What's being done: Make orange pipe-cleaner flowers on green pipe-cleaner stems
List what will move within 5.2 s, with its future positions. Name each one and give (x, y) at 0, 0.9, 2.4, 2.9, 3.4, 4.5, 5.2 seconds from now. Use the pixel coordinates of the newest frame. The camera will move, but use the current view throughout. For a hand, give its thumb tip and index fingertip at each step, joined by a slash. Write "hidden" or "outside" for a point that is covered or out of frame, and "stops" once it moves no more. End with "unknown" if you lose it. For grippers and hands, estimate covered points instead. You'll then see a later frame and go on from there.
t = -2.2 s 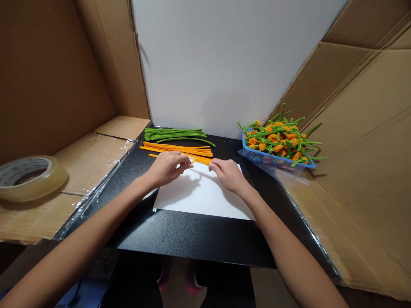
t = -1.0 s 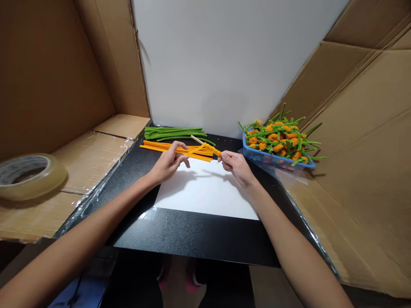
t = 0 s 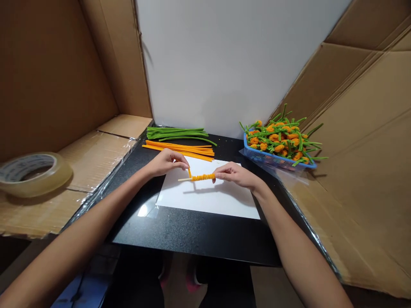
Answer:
orange pipe cleaner: (202, 177) (203, 173) (203, 157) (204, 174) (202, 161) (205, 161) (199, 160)
thin wooden stick: (199, 178) (201, 174) (202, 157) (202, 175) (202, 161) (205, 161) (199, 160)
left hand: (190, 166)/(187, 169) (190, 164)/(188, 164) (189, 159)/(189, 162) (189, 171)/(191, 175) (187, 157)/(191, 156) (182, 160)/(192, 158) (179, 158)/(186, 157)
right hand: (213, 175)/(214, 183) (217, 173)/(217, 181) (217, 158)/(216, 168) (217, 174)/(218, 182) (214, 162)/(213, 171) (214, 157)/(214, 163) (211, 165)/(211, 165)

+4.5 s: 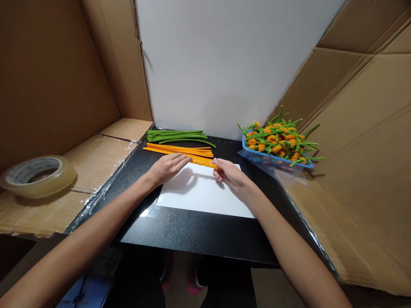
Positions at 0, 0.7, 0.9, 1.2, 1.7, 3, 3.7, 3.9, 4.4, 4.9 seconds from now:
orange pipe cleaner: (204, 163) (199, 162) (197, 163) (198, 165) (197, 167) (201, 172) (202, 175) (201, 174) (198, 170) (196, 171)
thin wooden stick: (204, 163) (199, 162) (197, 163) (198, 165) (197, 167) (201, 172) (202, 175) (201, 174) (199, 170) (197, 171)
left hand: (181, 161)/(191, 160) (178, 160)/(186, 159) (180, 159)/(185, 160) (181, 162)/(185, 163) (183, 166)/(190, 164) (189, 171)/(197, 173) (189, 174)/(197, 177) (189, 174)/(198, 176) (190, 170)/(195, 165) (187, 170)/(191, 164)
right hand: (212, 159)/(213, 164) (210, 166)/(210, 166) (208, 167)/(209, 167) (211, 166)/(209, 168) (206, 170)/(206, 171) (204, 170)/(202, 168) (203, 172)/(203, 170) (203, 172)/(204, 170) (205, 170)/(204, 169) (205, 174)/(201, 170)

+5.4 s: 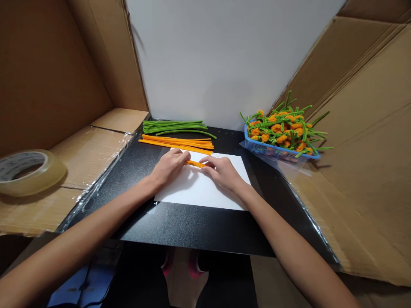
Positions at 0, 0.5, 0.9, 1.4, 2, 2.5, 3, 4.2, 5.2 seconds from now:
orange pipe cleaner: (196, 163) (197, 167) (199, 170) (198, 171) (195, 162) (175, 153) (171, 149) (176, 150) (176, 150)
thin wooden stick: (197, 164) (199, 167) (200, 170) (201, 167) (202, 163) (211, 151) (233, 147) (237, 146) (237, 146)
left hand: (184, 159)/(187, 161) (187, 164)/(191, 167) (190, 165)/(193, 170) (191, 166)/(194, 173) (193, 165)/(196, 162) (176, 154)/(173, 157) (174, 150)/(171, 152) (176, 153)/(172, 156) (176, 153)/(172, 156)
right hand: (203, 168)/(198, 164) (204, 170)/(203, 167) (205, 172)/(205, 172) (203, 172)/(204, 174) (202, 164)/(201, 165) (226, 150)/(224, 157) (243, 153)/(245, 155) (178, 122)/(176, 122) (168, 127)/(169, 127)

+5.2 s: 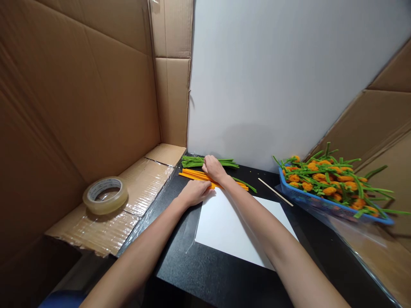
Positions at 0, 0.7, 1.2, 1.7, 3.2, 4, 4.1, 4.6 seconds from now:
orange pipe cleaner: (213, 187) (213, 186) (212, 185) (228, 199) (231, 205) stops
green pipe cleaner: hidden (230, 162) (258, 167) (304, 235) (272, 218) (261, 214) (259, 214) (254, 213)
left hand: (213, 190)/(208, 192) (214, 191)/(208, 192) (214, 187)/(209, 189) (227, 201)/(224, 202) (227, 207)/(223, 207) (227, 206)/(224, 206) (229, 208)/(225, 208) (230, 208)/(226, 208)
right hand: (204, 163)/(204, 163) (205, 157)/(203, 157) (220, 154)/(218, 152) (245, 206)/(241, 204) (250, 211)/(245, 211) (248, 209)/(246, 211) (248, 210)/(245, 213) (245, 211)/(242, 213)

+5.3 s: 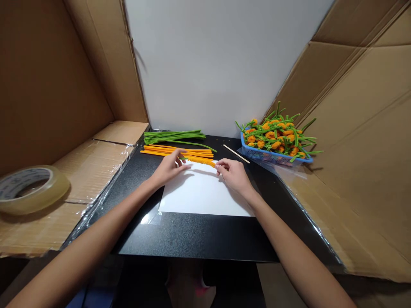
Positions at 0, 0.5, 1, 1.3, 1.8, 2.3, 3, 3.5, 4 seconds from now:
orange pipe cleaner: (198, 160) (184, 159) (188, 173) (191, 177) (193, 181) (193, 185) (190, 190) (192, 187) (195, 181)
green pipe cleaner: (218, 166) (207, 174) (202, 182) (207, 187) (208, 188) (208, 195) (205, 198) (208, 196) (208, 193)
left hand: (191, 167)/(188, 155) (184, 152)/(178, 157) (192, 161)/(190, 168) (198, 166)/(199, 170) (201, 169)/(202, 172) (202, 174)/(199, 180) (199, 171)/(194, 181) (201, 172)/(195, 181) (204, 173)/(200, 174)
right hand: (215, 166)/(214, 170) (208, 171)/(205, 169) (213, 162)/(211, 159) (212, 166)/(206, 165) (214, 167)/(206, 165) (208, 171)/(203, 172) (204, 175)/(199, 175) (207, 174)/(201, 175) (210, 170)/(206, 171)

